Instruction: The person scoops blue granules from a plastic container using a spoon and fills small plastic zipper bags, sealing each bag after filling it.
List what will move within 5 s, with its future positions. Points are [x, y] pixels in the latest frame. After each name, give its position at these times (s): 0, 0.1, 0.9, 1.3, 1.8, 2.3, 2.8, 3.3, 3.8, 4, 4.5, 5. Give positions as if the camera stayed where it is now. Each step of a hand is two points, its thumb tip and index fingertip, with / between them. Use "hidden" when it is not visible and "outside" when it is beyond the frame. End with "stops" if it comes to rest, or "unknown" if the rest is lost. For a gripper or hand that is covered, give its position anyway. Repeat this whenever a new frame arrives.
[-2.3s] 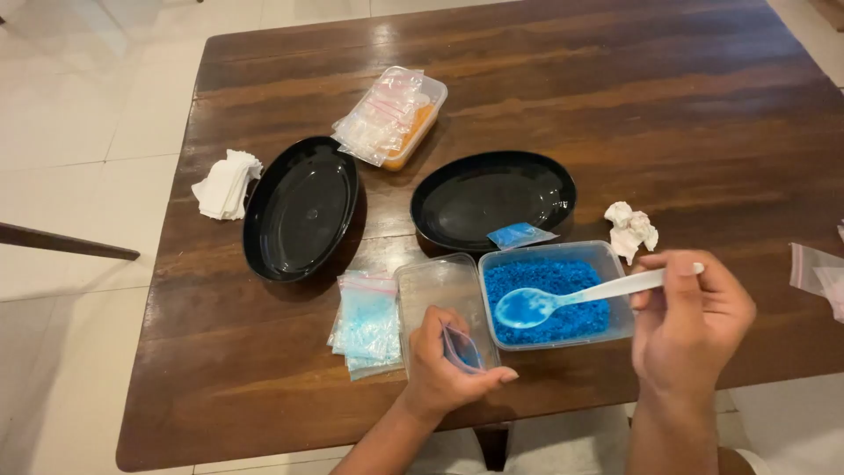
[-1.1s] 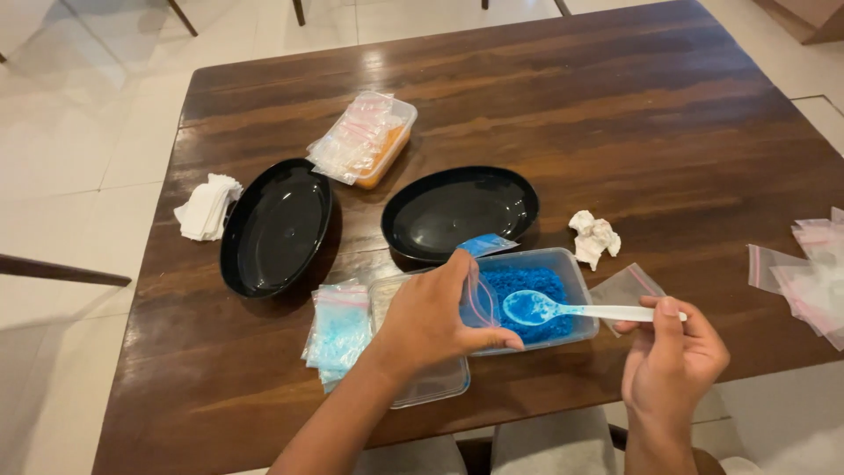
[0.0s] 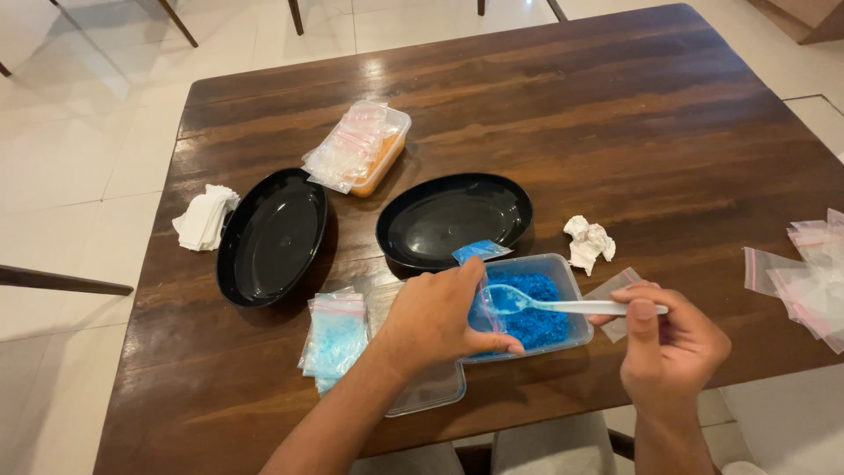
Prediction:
white plastic spoon: [570, 306] [564, 313] [590, 322] [536, 323] [538, 333] [529, 334] [529, 330] [534, 328] [527, 342] [502, 351] [441, 377] [442, 381]
small zipper bag with blue granules: [488, 307] [484, 307] [398, 330] [420, 351] [420, 356] [424, 361] [427, 362] [431, 360] stops
left hand: [521, 353]/[468, 296] [521, 350]/[469, 295] [426, 346]/[406, 320] [448, 368]/[424, 337] [452, 369]/[417, 344] [454, 372]/[422, 340] [459, 370]/[428, 349] [462, 372]/[431, 348] [470, 378]/[435, 348] stops
right hand: [637, 296]/[617, 300] [630, 299]/[611, 301] [645, 296]/[627, 306] [580, 307]/[568, 316] [598, 329]/[571, 337] [579, 327]/[559, 340] [583, 316]/[562, 329] [591, 312]/[566, 326] [604, 327]/[573, 348] [569, 339]/[547, 352] [469, 390]/[460, 394] [467, 404]/[457, 402]

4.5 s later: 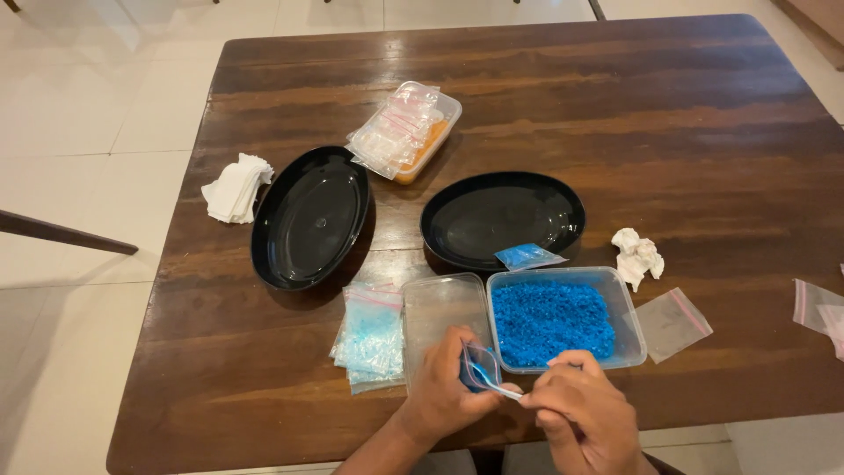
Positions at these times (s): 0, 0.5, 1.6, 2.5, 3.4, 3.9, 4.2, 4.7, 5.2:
white plastic spoon: [506, 392] [519, 400] [699, 329] [675, 333] [648, 348] [642, 348] [639, 351] [638, 350] [630, 349]
small zipper bag with blue granules: [479, 369] [478, 368] [566, 321] [526, 314] [460, 347] [471, 361] [475, 368] stops
left hand: [520, 394]/[475, 351] [517, 390]/[474, 353] [603, 353]/[601, 290] [565, 347]/[549, 278] [481, 349]/[458, 319] [503, 376]/[471, 345] [515, 388]/[479, 349] [521, 398]/[482, 347] [514, 393]/[476, 353]
right hand: [543, 411]/[522, 411] [555, 432]/[528, 423] outside/[787, 349] [799, 347]/[748, 338] [714, 336]/[686, 337] [717, 344]/[675, 344] [712, 349]/[677, 346] [718, 355]/[683, 352] [713, 357]/[675, 356]

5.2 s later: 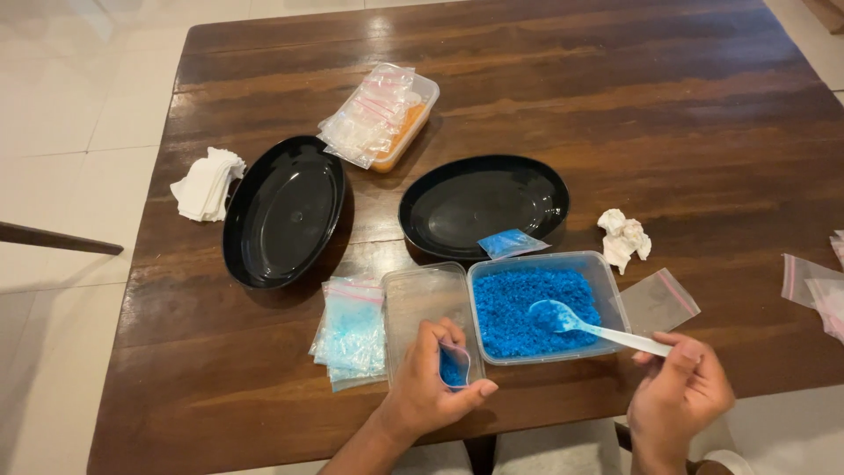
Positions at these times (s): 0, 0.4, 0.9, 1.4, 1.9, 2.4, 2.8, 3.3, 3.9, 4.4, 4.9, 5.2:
white plastic spoon: [609, 334] [613, 341] [542, 372] [493, 408] [464, 406] [471, 392] [591, 336] [566, 341] [589, 334] [665, 362] [676, 459] outside
small zipper bag with blue granules: [454, 365] [455, 366] [457, 366] [457, 369] [455, 369] [449, 378] [455, 378] [446, 374] [439, 368] [500, 328] [517, 316] [513, 319]
left hand: [491, 385]/[453, 347] [494, 393]/[451, 350] [498, 401]/[454, 348] [496, 397]/[453, 352] [494, 397]/[449, 351] [485, 390]/[449, 359] [491, 393]/[449, 360] [487, 388]/[445, 358] [487, 386]/[435, 350] [558, 358]/[493, 318] [559, 343]/[505, 301] [561, 341]/[503, 306]
right hand: [691, 339]/[654, 339] [708, 340]/[673, 347] [637, 372]/[607, 376] [557, 448]/[539, 421] [522, 420]/[503, 402] [533, 377]/[514, 375] [705, 324]/[665, 333] [636, 320]/[613, 331] [668, 317]/[634, 326] [739, 312]/[692, 328] [664, 350]/[630, 341] [656, 378]/[615, 355]

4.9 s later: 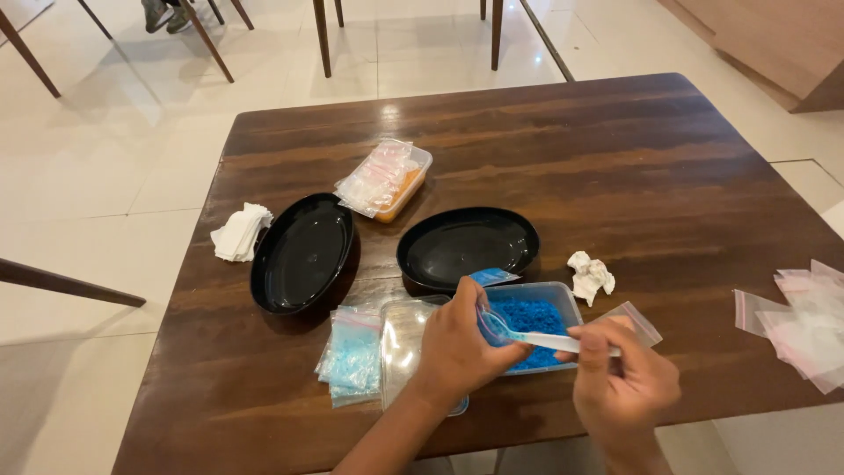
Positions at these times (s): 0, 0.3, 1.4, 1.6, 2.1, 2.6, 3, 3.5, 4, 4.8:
white plastic spoon: [542, 339] [526, 347] [556, 313] [576, 293] [576, 293] [576, 293] [576, 293] [548, 305] [562, 313] [546, 314]
small zipper bag with blue granules: [492, 325] [488, 325] [475, 329] [487, 329] [530, 319] [528, 316] [508, 322] [429, 345] [443, 349] [445, 345]
left hand: [527, 347]/[482, 312] [527, 343]/[479, 314] [492, 310]/[472, 301] [477, 283]/[470, 299] [527, 323]/[529, 305] [531, 313]/[535, 310] [548, 354]/[516, 295] [460, 358]/[439, 327] [471, 369]/[452, 335] [470, 368]/[455, 328]
right hand: [590, 330]/[572, 331] [572, 337]/[553, 333] [601, 290]/[585, 297] [582, 294]/[617, 259] [553, 309]/[552, 331] [542, 311]/[545, 332] [530, 332]/[524, 332] [555, 315]/[577, 309] [584, 323]/[593, 329] [578, 308]/[565, 311]

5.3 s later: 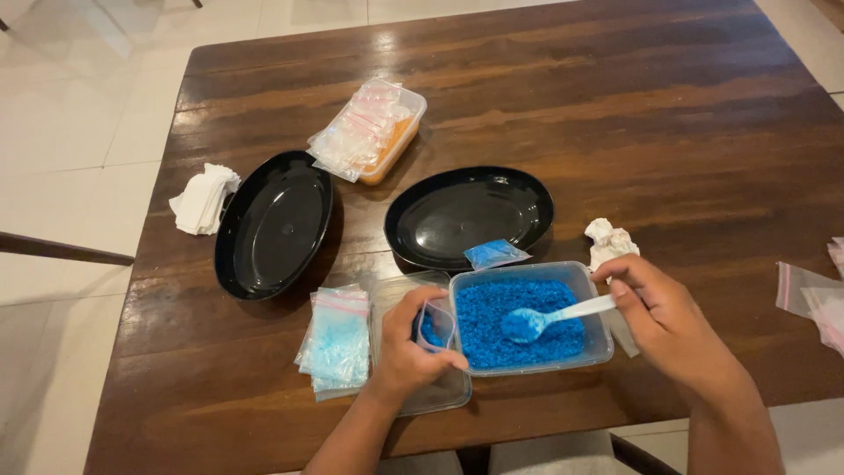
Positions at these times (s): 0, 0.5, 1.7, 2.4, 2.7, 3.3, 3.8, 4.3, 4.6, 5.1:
white plastic spoon: [567, 313] [566, 313] [453, 361] [429, 369] [461, 357] [535, 308] [531, 328] [535, 333] [552, 341] [570, 316]
small zipper bag with blue granules: [435, 327] [437, 337] [442, 335] [440, 336] [443, 334] [437, 337] [441, 335] [442, 333] [442, 332] [401, 310]
left hand: [461, 374]/[447, 296] [470, 380]/[451, 307] [479, 367]/[454, 307] [477, 367]/[451, 310] [486, 366]/[453, 309] [466, 368]/[454, 316] [483, 364]/[454, 314] [486, 363]/[451, 313] [486, 363]/[452, 315] [435, 321]/[410, 292]
right hand: [615, 284]/[594, 284] [616, 285]/[596, 291] [490, 353]/[487, 347] [474, 360]/[460, 355] [504, 341]/[487, 341] [607, 299]/[581, 297] [609, 322]/[577, 327] [617, 324]/[580, 331] [638, 330]/[602, 336] [620, 301]/[618, 283]

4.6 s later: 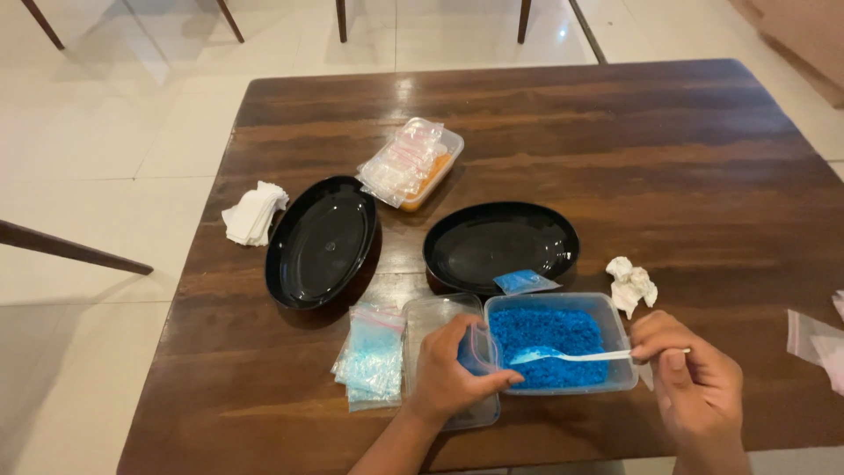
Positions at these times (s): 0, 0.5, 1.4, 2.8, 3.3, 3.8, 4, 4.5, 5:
white plastic spoon: [595, 356] [597, 343] [637, 352] stops
small zipper bag with blue granules: [479, 350] [443, 326] [539, 346] [506, 352] [510, 359] [511, 362] [504, 356] [485, 250] [470, 282]
left hand: [521, 381]/[487, 335] [478, 337]/[449, 311] [552, 359]/[528, 340] [501, 317]/[498, 343] [493, 328]/[499, 353] [509, 336]/[501, 348] [503, 336]/[493, 349] [370, 296]/[378, 301] [421, 410]/[398, 415]
right hand: [670, 354]/[634, 359] [643, 333]/[640, 317] [566, 336]/[557, 351] [539, 341]/[527, 347] [544, 352]/[530, 360] [521, 348]/[522, 352] [513, 341]/[518, 350] [488, 238]/[490, 241] [511, 272]/[507, 259]

